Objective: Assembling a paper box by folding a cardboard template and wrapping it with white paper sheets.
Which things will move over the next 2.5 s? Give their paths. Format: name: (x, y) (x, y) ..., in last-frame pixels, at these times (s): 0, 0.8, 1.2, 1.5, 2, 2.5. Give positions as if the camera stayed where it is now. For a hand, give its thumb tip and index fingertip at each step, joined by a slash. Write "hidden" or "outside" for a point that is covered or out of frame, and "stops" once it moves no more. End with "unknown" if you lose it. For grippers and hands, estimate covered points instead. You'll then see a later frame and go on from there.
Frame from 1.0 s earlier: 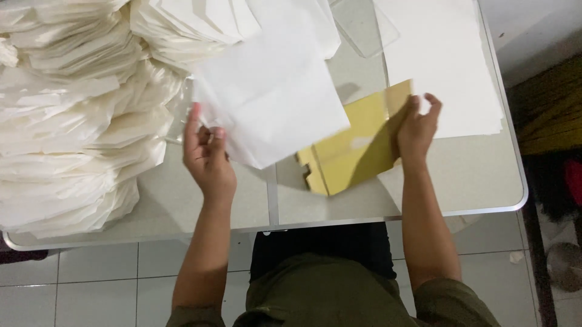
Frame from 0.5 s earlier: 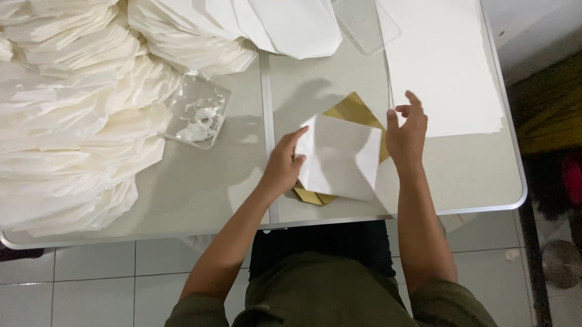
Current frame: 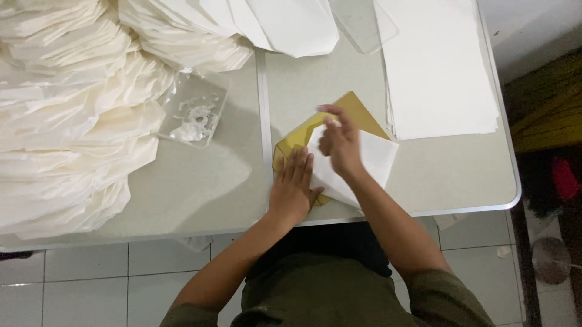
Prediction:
folded white paper wrapper: (353, 166) (347, 167) (346, 163) (345, 164) (342, 174) (326, 163)
left hand: (324, 186)/(312, 157) (321, 188)/(311, 157) (320, 189)/(310, 157) (320, 188)/(309, 157) (318, 189)/(304, 155) (293, 148)/(301, 142)
right hand: (329, 118)/(323, 106) (318, 87)/(314, 85) (299, 112)/(296, 106) (309, 91)/(305, 83) (328, 143)/(314, 100) (340, 137)/(349, 84)

